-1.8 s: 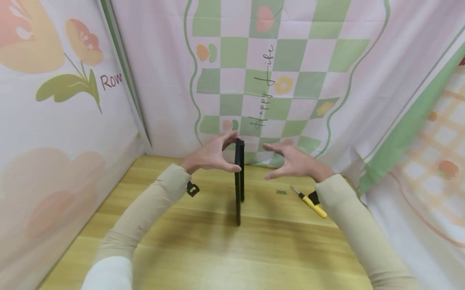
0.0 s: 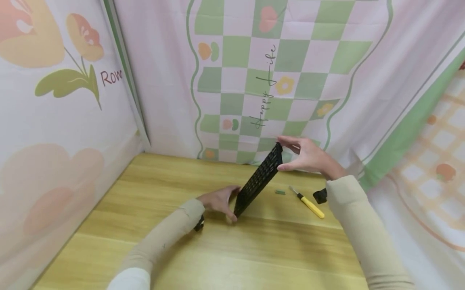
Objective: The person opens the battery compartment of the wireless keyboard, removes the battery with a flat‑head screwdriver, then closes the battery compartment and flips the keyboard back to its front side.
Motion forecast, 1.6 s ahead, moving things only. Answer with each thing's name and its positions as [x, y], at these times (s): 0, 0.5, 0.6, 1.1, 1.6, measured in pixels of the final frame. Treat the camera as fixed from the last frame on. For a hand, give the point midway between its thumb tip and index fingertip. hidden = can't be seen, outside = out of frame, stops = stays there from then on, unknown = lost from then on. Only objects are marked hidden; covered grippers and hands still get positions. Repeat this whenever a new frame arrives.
black wireless keyboard: [259, 180] [251, 183] [247, 185] [240, 197] [241, 201]
left hand: [248, 203] [226, 191] [222, 189] [217, 191] [219, 194]
right hand: [287, 153] [297, 172] [295, 178] [288, 199] [286, 204]

